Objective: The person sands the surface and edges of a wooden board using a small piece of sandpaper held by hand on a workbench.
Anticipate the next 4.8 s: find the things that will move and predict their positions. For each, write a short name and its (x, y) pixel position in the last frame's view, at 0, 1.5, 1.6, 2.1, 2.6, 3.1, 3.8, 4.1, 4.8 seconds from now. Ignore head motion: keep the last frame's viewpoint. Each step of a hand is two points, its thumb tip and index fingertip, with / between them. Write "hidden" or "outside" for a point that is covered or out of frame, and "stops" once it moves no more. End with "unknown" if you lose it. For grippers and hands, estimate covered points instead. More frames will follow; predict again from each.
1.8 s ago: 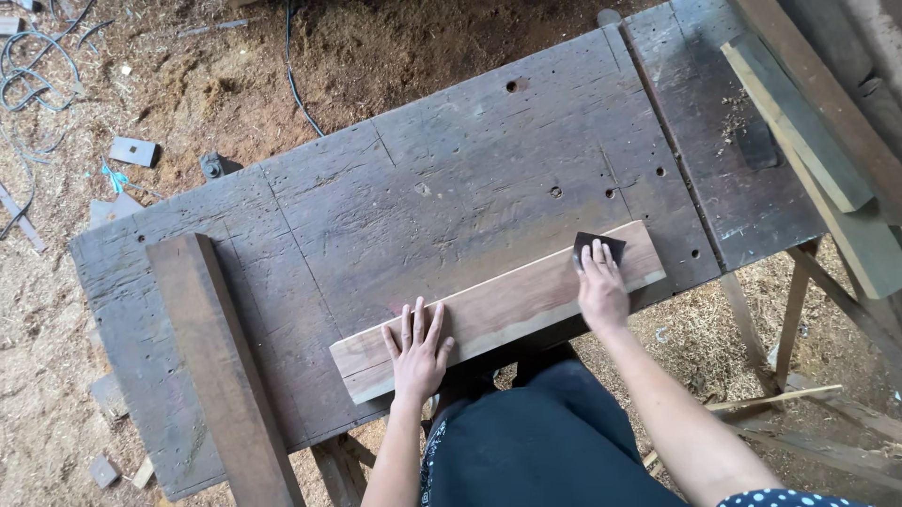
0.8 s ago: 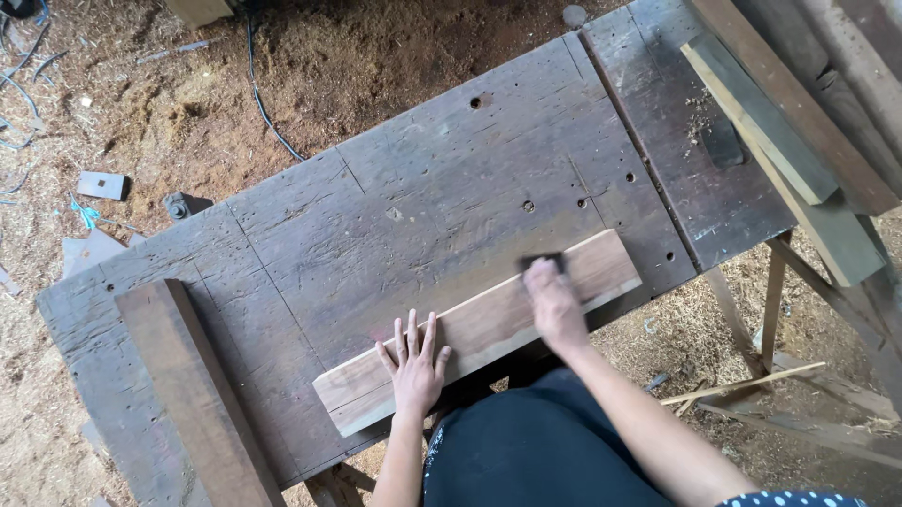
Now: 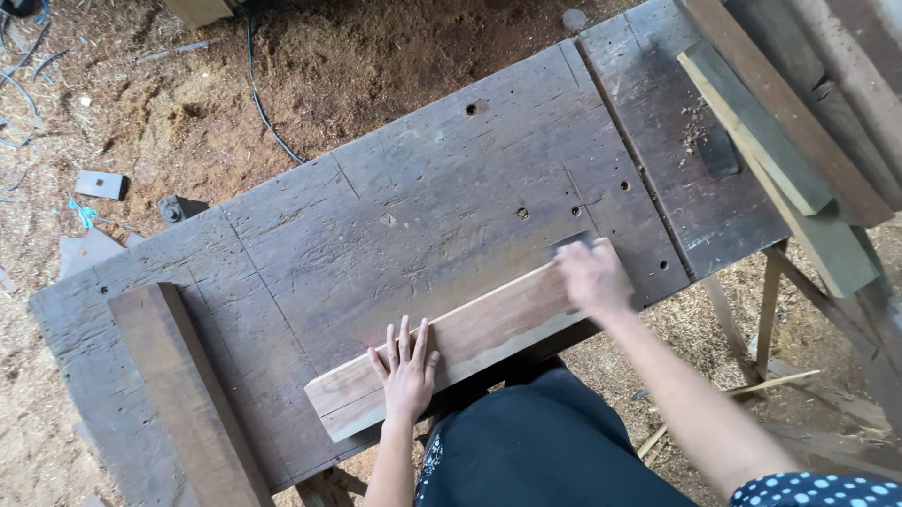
small dark piece of sandpaper: (571, 248) (566, 295) (610, 281) (585, 296) (567, 313) (619, 276) (574, 305) (512, 338) (510, 299)
left hand: (436, 355)/(423, 322) (491, 353)/(489, 311) (498, 351)/(501, 310) (508, 348)/(514, 310) (502, 349)/(515, 312) (483, 355)/(491, 323) (475, 367)/(465, 323) (457, 370)/(429, 330) (429, 379)/(397, 345)
right hand: (567, 259)/(561, 259) (569, 321)/(553, 298) (595, 302)/(597, 277) (579, 323)/(572, 298) (569, 340)/(556, 315) (602, 287)/(607, 270) (571, 322)/(565, 317) (521, 358)/(506, 329) (504, 325)/(493, 293)

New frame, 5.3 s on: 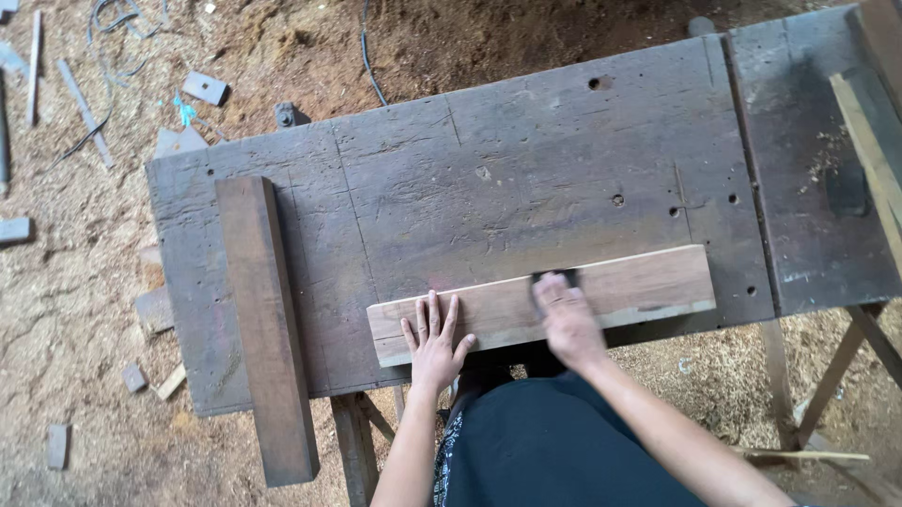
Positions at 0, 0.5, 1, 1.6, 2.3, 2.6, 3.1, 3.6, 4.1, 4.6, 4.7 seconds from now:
light wooden board: (541, 304) (554, 305) (547, 303) (554, 300) (565, 290) (567, 284) (565, 286) (555, 303) (560, 302) (589, 298) (590, 293)
small dark piece of sandpaper: (554, 284) (496, 312) (516, 297) (449, 329) (484, 307) (534, 294) (480, 310) (509, 321) (558, 296) (508, 294) (457, 317)
left hand: (473, 337)/(454, 298) (452, 341)/(440, 303) (452, 355)/(427, 299) (419, 339)/(412, 287) (415, 347)/(412, 276) (413, 346)/(411, 273) (412, 347)/(411, 276) (414, 356)/(409, 288) (421, 353)/(418, 292) (454, 352)/(428, 297) (438, 340)/(419, 296)
right hand: (548, 317)/(539, 283) (504, 342)/(483, 315) (511, 328)/(499, 297) (451, 359)/(433, 334) (445, 327)/(453, 299) (482, 311)/(492, 286) (459, 337)/(458, 302) (484, 346)/(483, 313) (522, 314)/(527, 282) (477, 321)/(476, 285) (460, 339)/(440, 308)

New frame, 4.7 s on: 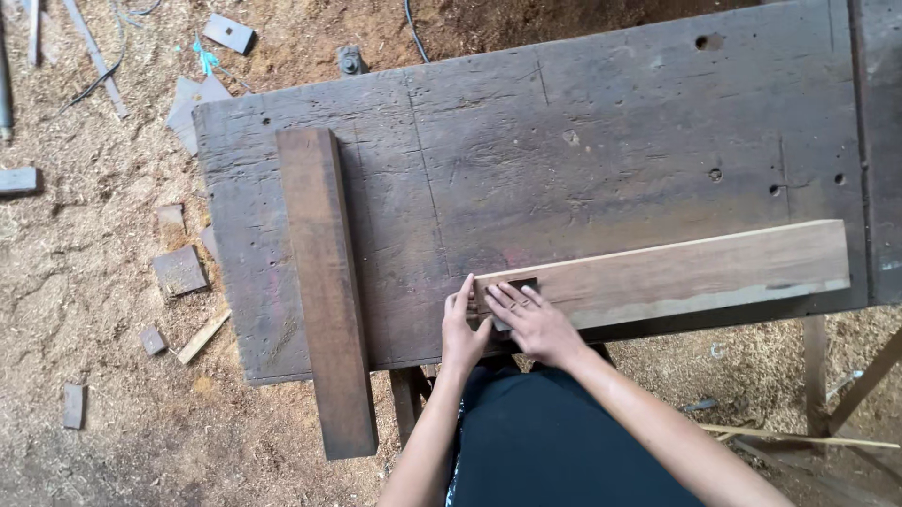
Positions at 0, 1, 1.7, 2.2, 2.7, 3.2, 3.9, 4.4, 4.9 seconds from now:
small dark piece of sandpaper: (512, 297) (535, 287) (602, 273) (568, 288) (528, 316) (544, 300) (532, 286) (616, 258) (600, 256)
left hand: (490, 321)/(470, 274) (468, 298)/(469, 289) (505, 347)/(484, 273) (500, 339)/(488, 271) (494, 342)/(490, 272) (492, 338)/(485, 271) (505, 335)/(487, 269) stops
right hand: (514, 320)/(494, 287) (523, 327)/(499, 297) (572, 296)/(569, 263) (544, 318)/(539, 282) (526, 347)/(506, 318) (539, 335)/(525, 305) (527, 314)/(514, 286) (586, 282)/(591, 256) (602, 292)/(600, 254)

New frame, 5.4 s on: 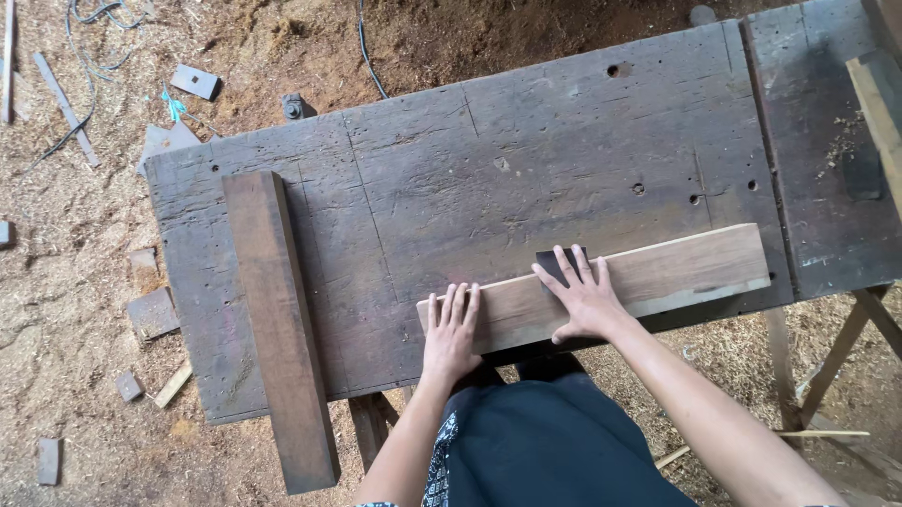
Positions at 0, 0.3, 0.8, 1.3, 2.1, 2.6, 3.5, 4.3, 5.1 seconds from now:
light wooden board: (593, 289) (591, 286) (554, 269) (554, 269) (563, 294) (560, 311) (555, 306) (535, 299) (542, 300)
small dark piece of sandpaper: (561, 265) (558, 261) (517, 247) (518, 252) (541, 298) (541, 315) (550, 297) (560, 291) (605, 284)
left hand: (476, 357)/(475, 283) (471, 353)/(468, 280) (445, 345)/(428, 260) (456, 335)/(433, 263) (473, 329)/(466, 294) (464, 326)/(473, 313) (478, 333)/(484, 306) (488, 287)/(476, 289) (520, 322)/(512, 292)
right hand: (559, 342)/(537, 266) (559, 340)/(537, 265) (528, 323)/(498, 250) (529, 312)/(506, 244) (523, 336)/(521, 301) (525, 352)/(525, 311) (534, 320)/(540, 290) (540, 325)/(544, 293) (586, 310)/(593, 279)

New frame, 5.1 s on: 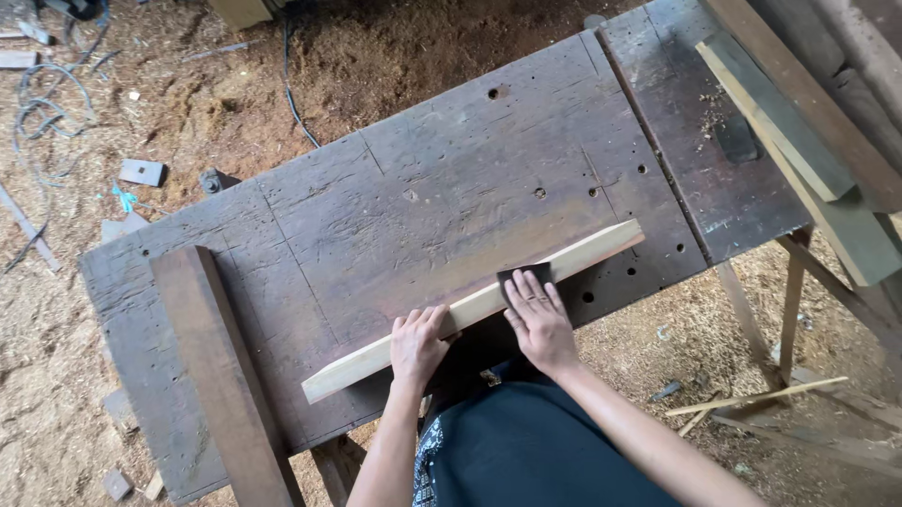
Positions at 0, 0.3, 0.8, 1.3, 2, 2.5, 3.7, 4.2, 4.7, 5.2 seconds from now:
small dark piece of sandpaper: (526, 283) (536, 273) (513, 291) (566, 261) (574, 262) (512, 278) (530, 275) (536, 276) (504, 299) (584, 259)
right hand: (513, 310)/(514, 281) (517, 305)/(519, 274) (519, 319)/(503, 293) (543, 285)/(538, 260) (552, 293)/(544, 270) (505, 312)/(503, 280) (528, 310)/(511, 284) (521, 304)/(520, 278) (503, 323)/(497, 300) (553, 282)/(554, 258)

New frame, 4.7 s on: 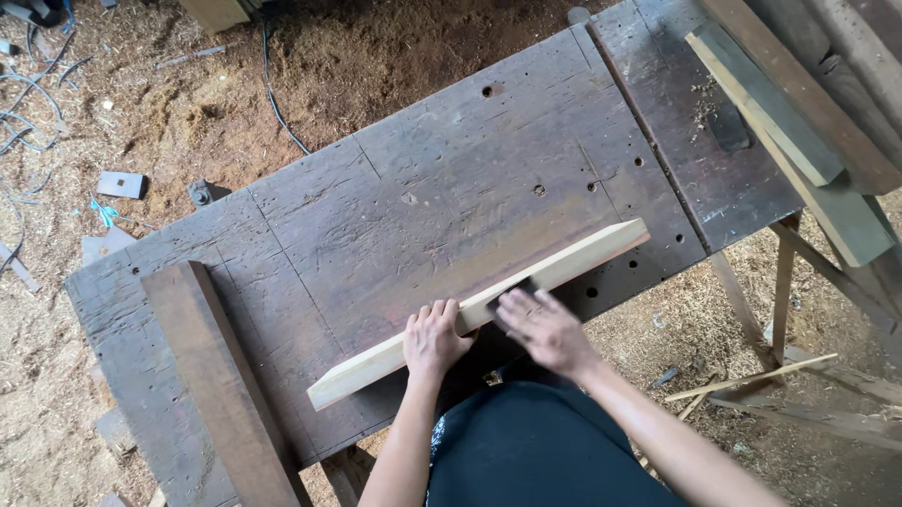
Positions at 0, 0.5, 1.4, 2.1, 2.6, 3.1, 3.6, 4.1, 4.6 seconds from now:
small dark piece of sandpaper: (513, 299) (590, 253) (538, 273) (541, 271) (541, 281) (569, 264) (545, 266) (552, 259) (553, 258)
left hand: (472, 331)/(454, 309) (474, 329)/(452, 308) (476, 331)/(456, 305) (492, 322)/(479, 296) stops
right hand: (514, 323)/(505, 299) (560, 278)/(559, 254) (532, 298)/(525, 286) (529, 303)/(527, 277) (538, 307)/(530, 290) (552, 284)/(549, 274) (542, 291)/(534, 279) (545, 282)/(537, 270) (543, 282)/(536, 272)

